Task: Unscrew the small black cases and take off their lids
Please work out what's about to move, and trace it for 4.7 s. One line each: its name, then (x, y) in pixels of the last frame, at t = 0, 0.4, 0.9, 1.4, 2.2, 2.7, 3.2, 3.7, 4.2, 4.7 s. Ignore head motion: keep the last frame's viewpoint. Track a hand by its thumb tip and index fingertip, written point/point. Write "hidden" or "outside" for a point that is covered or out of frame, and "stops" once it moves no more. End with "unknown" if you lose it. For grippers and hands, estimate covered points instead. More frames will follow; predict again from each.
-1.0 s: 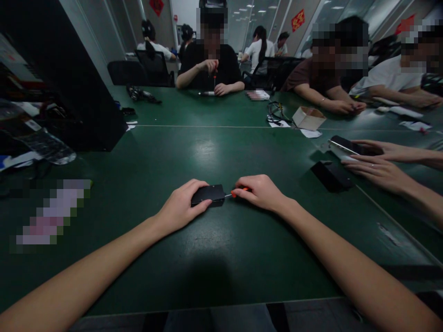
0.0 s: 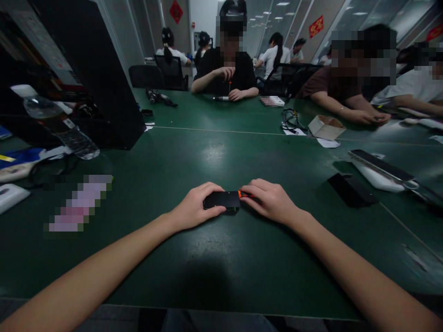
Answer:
orange and black screwdriver: (242, 195) (238, 195) (237, 196) (235, 196) (245, 194) (231, 190) stops
small black case with green circuit board: (222, 204) (219, 207) (220, 208) (220, 210) (219, 212) (219, 212) (220, 210) stops
right hand: (244, 199)/(240, 193) (241, 200)/(237, 194) (243, 199)/(235, 193) (240, 202)/(230, 195) (250, 197)/(244, 191) (240, 210)/(238, 191) (231, 218)/(230, 201) (229, 216)/(229, 201) stops

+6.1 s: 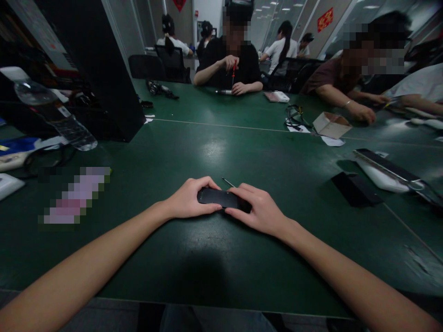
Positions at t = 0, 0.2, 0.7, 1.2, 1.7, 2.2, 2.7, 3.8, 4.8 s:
small black case with green circuit board: (221, 203) (222, 203) (215, 201) (219, 216) (402, 239) (407, 247) stops
flat black case lid: (219, 197) (220, 197) (217, 182) (212, 171) (232, 193) (244, 219) (407, 234) (413, 242) (413, 242)
left hand: (222, 208)/(220, 193) (222, 209)/(220, 193) (216, 177)/(215, 182) (211, 170)/(209, 172) (229, 195)/(223, 194) (233, 214)/(239, 215) (234, 215)/(236, 213) (231, 207)/(233, 211) (229, 204)/(232, 206)
right hand: (226, 211)/(226, 196) (226, 211)/(226, 196) (229, 198)/(229, 197) (223, 226)/(216, 202) (391, 238)/(400, 229) (272, 220)/(259, 199) (378, 227)/(377, 214) (428, 215)/(417, 216) (368, 195)/(377, 199)

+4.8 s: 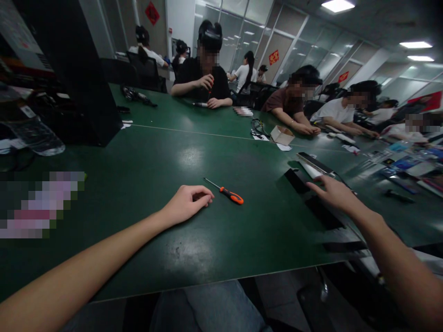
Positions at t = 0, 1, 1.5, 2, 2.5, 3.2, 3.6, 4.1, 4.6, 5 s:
orange and black screwdriver: (224, 191) (223, 198) (235, 153) (228, 149) (228, 148) (227, 153) (228, 156) (227, 157) (215, 161) (212, 157)
small black case with green circuit board: (298, 183) (199, 196) (202, 197) stops
flat black case lid: (300, 178) (199, 191) (202, 193) stops
left hand: (211, 198)/(214, 201) (204, 193)/(204, 187) (209, 202)/(207, 186) (209, 198)/(207, 188) (209, 199)/(208, 188) (209, 198)/(208, 188) (209, 201)/(208, 184) (206, 202)/(207, 188) stops
right hand: (306, 184)/(312, 186) (231, 200)/(226, 191) (228, 158)/(224, 153) (215, 158)/(211, 155) (212, 161)/(206, 158) (214, 164)/(207, 165) (223, 166)/(214, 162) (220, 165)/(215, 161) (213, 172)/(210, 169) (214, 174)/(202, 174)

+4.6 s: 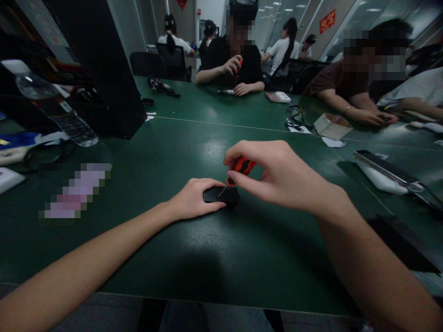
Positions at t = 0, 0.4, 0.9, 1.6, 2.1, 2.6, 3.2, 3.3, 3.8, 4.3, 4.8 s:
orange and black screwdriver: (234, 176) (232, 178) (227, 178) (247, 191) (275, 195) (274, 199) (268, 196) (268, 200) (266, 202) (266, 197) (250, 201)
left hand: (224, 205)/(227, 190) (224, 206)/(226, 190) (224, 205)/(227, 190) (222, 209)/(227, 192) (229, 209)/(225, 194) (230, 212)/(225, 194) (229, 211)/(224, 193) (229, 211)/(224, 192) (230, 210)/(224, 193) stops
right hand: (233, 175)/(229, 171) (234, 179)/(218, 178) (233, 185)/(222, 184) (255, 186)/(261, 189) (282, 188)/(282, 196) (276, 203)/(283, 205) (263, 195)/(273, 205) (264, 196)/(270, 209) (265, 210)/(268, 205) (267, 203)/(268, 201) (247, 206)/(250, 205)

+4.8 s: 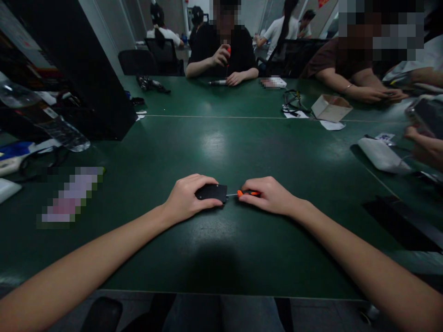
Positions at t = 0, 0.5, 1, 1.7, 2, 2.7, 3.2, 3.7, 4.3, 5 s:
orange and black screwdriver: (241, 194) (237, 189) (241, 187) (229, 184) (229, 185) (234, 184) (222, 178) stops
left hand: (223, 205)/(218, 186) (215, 209)/(218, 184) (211, 203)/(213, 184) (212, 202)/(213, 184) (212, 203)/(213, 183) (214, 203)/(215, 183) (218, 202)/(218, 184) (207, 198)/(210, 181) (203, 197)/(210, 180) (201, 198)/(208, 180)
right hand: (239, 199)/(244, 198) (238, 194)/(238, 188) (244, 192)/(243, 187) (234, 190)/(229, 182) (232, 192)/(223, 182) (237, 189)/(230, 178) (224, 204)/(222, 182) (225, 203)/(224, 185) stops

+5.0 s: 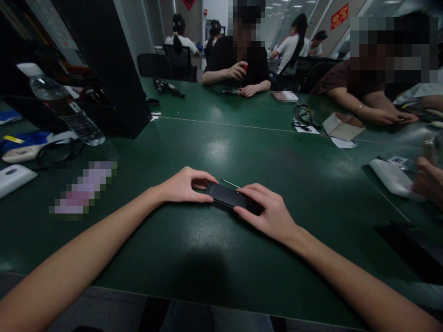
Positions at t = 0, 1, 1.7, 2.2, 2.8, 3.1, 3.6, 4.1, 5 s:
small black case with green circuit board: (229, 200) (229, 201) (228, 201) (228, 200) (221, 200) (223, 202) (322, 157) (362, 191) (366, 193)
flat black case lid: (229, 195) (229, 195) (228, 195) (228, 195) (228, 184) (221, 171) (218, 165) (228, 182) (289, 170)
left hand: (211, 203)/(219, 186) (212, 203)/(219, 186) (212, 201)/(219, 186) (211, 201)/(218, 187) (214, 179)/(216, 185) (212, 167)/(210, 173) (206, 170)/(208, 163) (219, 184)/(217, 177) (232, 190)/(235, 184)
right hand: (236, 208)/(235, 193) (237, 207)/(235, 194) (236, 208)/(235, 193) (235, 208)/(235, 193) (241, 198)/(236, 190) (228, 215)/(236, 173) (314, 167)/(323, 152) (348, 187)/(375, 187) (293, 184)/(285, 174)

